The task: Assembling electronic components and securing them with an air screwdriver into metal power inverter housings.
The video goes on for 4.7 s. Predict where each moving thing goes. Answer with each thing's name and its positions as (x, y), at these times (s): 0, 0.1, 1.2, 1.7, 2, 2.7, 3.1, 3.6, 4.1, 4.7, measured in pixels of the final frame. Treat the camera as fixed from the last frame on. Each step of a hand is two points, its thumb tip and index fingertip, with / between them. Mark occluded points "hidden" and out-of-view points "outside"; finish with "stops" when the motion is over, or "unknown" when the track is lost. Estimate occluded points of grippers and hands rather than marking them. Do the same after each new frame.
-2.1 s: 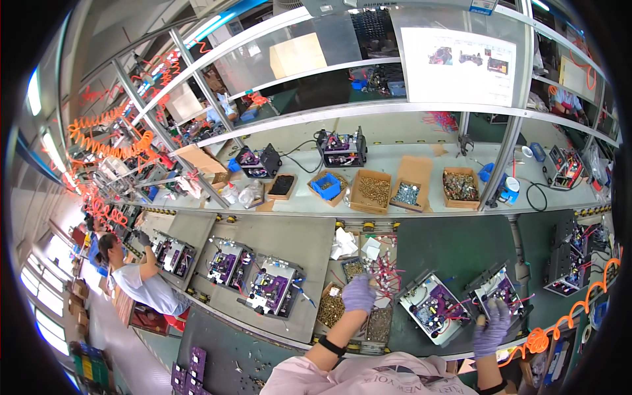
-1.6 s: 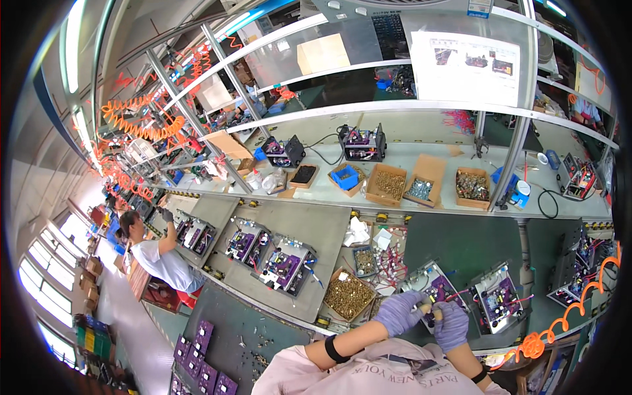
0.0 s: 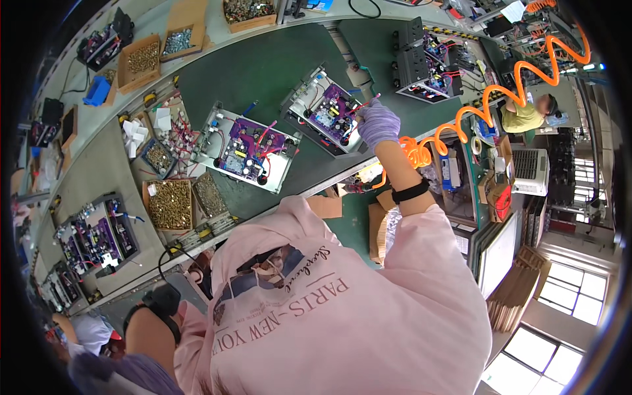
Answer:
white sticker backing sheet: hidden hidden (221, 228) (224, 206) (224, 204) (234, 185) (218, 201) (217, 198) (209, 200) (219, 192)
left hand: outside outside (202, 188)/(225, 196) (199, 170)/(226, 167) (194, 169)/(222, 164) (192, 181)/(214, 168) (215, 197)/(212, 191) (213, 197)/(208, 190) (209, 194)/(202, 190) (206, 195)/(205, 184)
right hand: (362, 116)/(365, 109) (359, 116)/(364, 108) (365, 122)/(364, 120) (356, 123)/(355, 117) (361, 119)/(357, 113) (240, 188)/(239, 174) (225, 197)/(213, 180) (223, 198)/(220, 183) (222, 199)/(217, 186) (268, 134)/(279, 122)

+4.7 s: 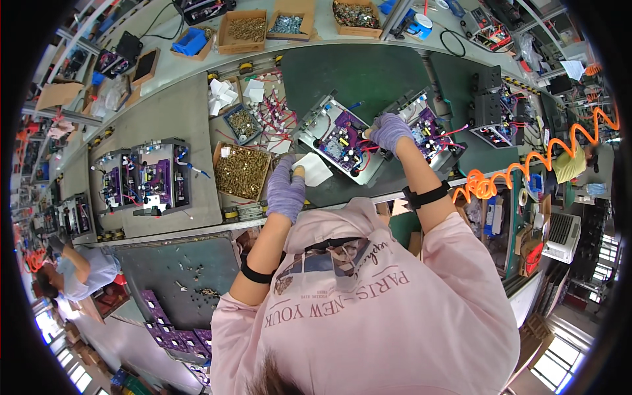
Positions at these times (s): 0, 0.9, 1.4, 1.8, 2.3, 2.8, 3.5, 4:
white sticker backing sheet: (313, 169) (315, 172) (303, 173) (295, 181) (255, 208) (263, 192) hidden hidden
left hand: (300, 168)/(300, 158) (309, 169)/(291, 146) (299, 170)/(285, 154) (273, 165)/(272, 156) (247, 178)/(251, 173) (265, 165)/(267, 162) (274, 153)/(279, 150) (283, 151)/(287, 149)
right hand: (367, 133)/(376, 126) (326, 171)/(319, 158) (314, 177)/(307, 164) (315, 192)/(319, 181) (340, 179)/(347, 178) (346, 185)/(354, 195) (332, 214)/(342, 219) (334, 220)/(345, 221)

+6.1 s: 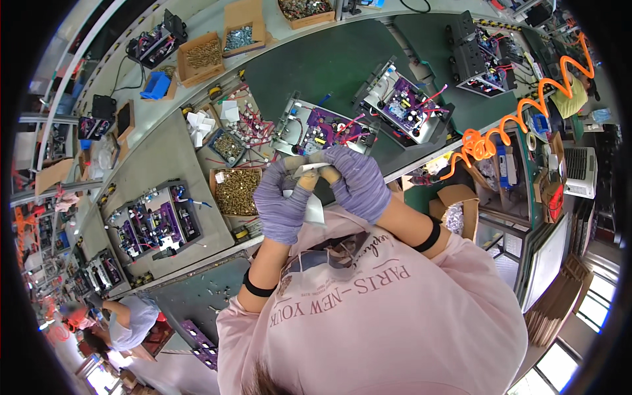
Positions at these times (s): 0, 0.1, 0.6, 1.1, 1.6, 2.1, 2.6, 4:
white sticker backing sheet: (313, 209) (312, 206) (312, 201) (305, 205) (310, 203) (334, 202) (323, 206) hidden
white sheet of red warning stickers: (311, 169) (312, 167) (306, 168) (309, 171) (315, 169) (340, 162) (333, 170) (243, 172)
left hand: (307, 173)/(298, 163) (308, 172)/(300, 164) (302, 165)/(295, 160) (297, 169)/(292, 163) (304, 167)/(299, 161) (334, 165)/(330, 156) (327, 166)/(325, 156) (226, 163)/(234, 171)
right hand: (326, 173)/(319, 154) (327, 172)/(321, 155) (328, 167)/(328, 157) (429, 91)/(434, 86) (434, 97)/(441, 90) (350, 166)/(346, 153) (348, 169)/(349, 157) (349, 203)/(345, 197)

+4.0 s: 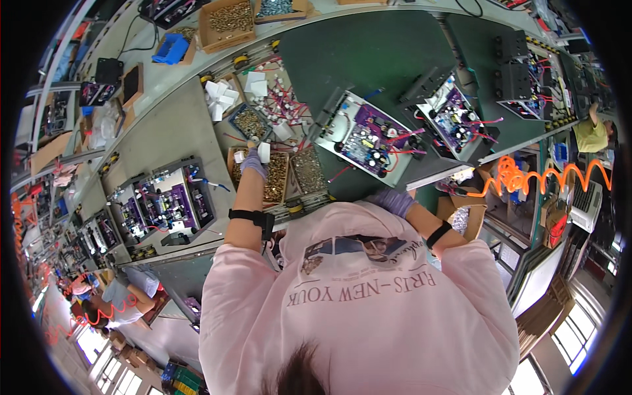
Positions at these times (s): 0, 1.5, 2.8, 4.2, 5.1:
open metal inverter housing with purple circuit board: (364, 136) (366, 141) (391, 139) stops
white sheet of red warning stickers: (264, 152) (285, 130) stops
red air screwdriver with orange coiled hose: (452, 190) hidden hidden (521, 206) (486, 188)
left hand: (246, 140)/(253, 149) (336, 122)/(333, 107) (343, 141)/(324, 134) (353, 133)/(333, 124) (348, 138)/(328, 129)
right hand: (374, 200)/(370, 194) (433, 166)/(437, 167) (422, 155)/(418, 157) (550, 172)/(544, 154) (472, 143)/(466, 132)

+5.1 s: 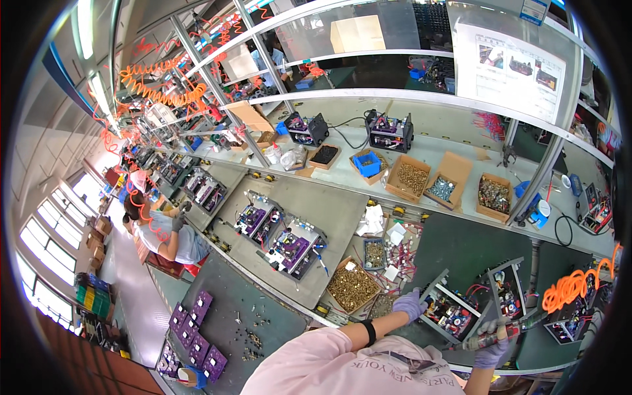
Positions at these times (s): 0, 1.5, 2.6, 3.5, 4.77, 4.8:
red air screwdriver with orange coiled hose: (494, 336) (487, 334) (478, 341) (473, 343) (478, 314) (477, 313)
left hand: (426, 302)/(417, 290) (420, 302)/(414, 287) (361, 310)/(358, 307) (391, 308)/(391, 305) (417, 306)/(421, 307) (416, 304)/(420, 307)
right hand: (502, 327)/(502, 320) (485, 328)/(488, 324) (478, 337)/(480, 329) (478, 333)/(481, 327) (487, 307)/(491, 297) (487, 306)/(490, 297)

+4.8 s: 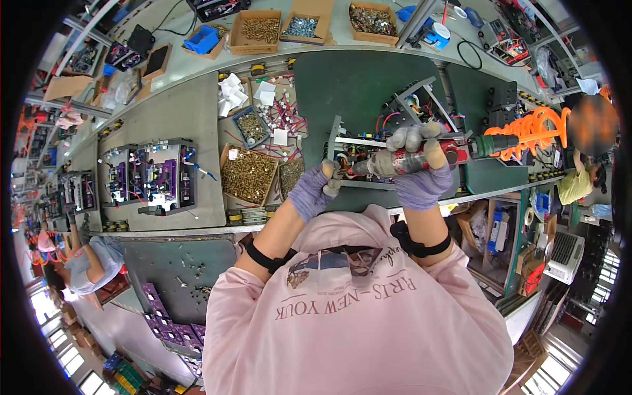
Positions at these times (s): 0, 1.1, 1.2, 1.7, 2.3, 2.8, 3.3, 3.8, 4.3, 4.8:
red air screwdriver with orange coiled hose: (420, 158) (415, 139) (407, 131) (377, 119) (357, 120) (407, 135) (459, 155) (469, 159) (473, 142) (481, 103)
left hand: (327, 166)/(333, 166) (350, 156)/(340, 155) (353, 156)/(348, 151) (357, 153)/(352, 148) (357, 154)/(354, 151) (334, 162)/(338, 154) (364, 143)/(364, 148) (376, 140)/(376, 147) (382, 133)/(387, 137) (392, 123)/(392, 133)
right hand: (430, 146)/(428, 131) (418, 131)/(418, 115) (402, 118)/(408, 108) (356, 113)/(367, 102) (329, 124)/(337, 111) (393, 125)/(401, 115) (459, 145)/(465, 136) (469, 151)/(474, 140) (478, 136)/(480, 127) (482, 95)/(485, 90)

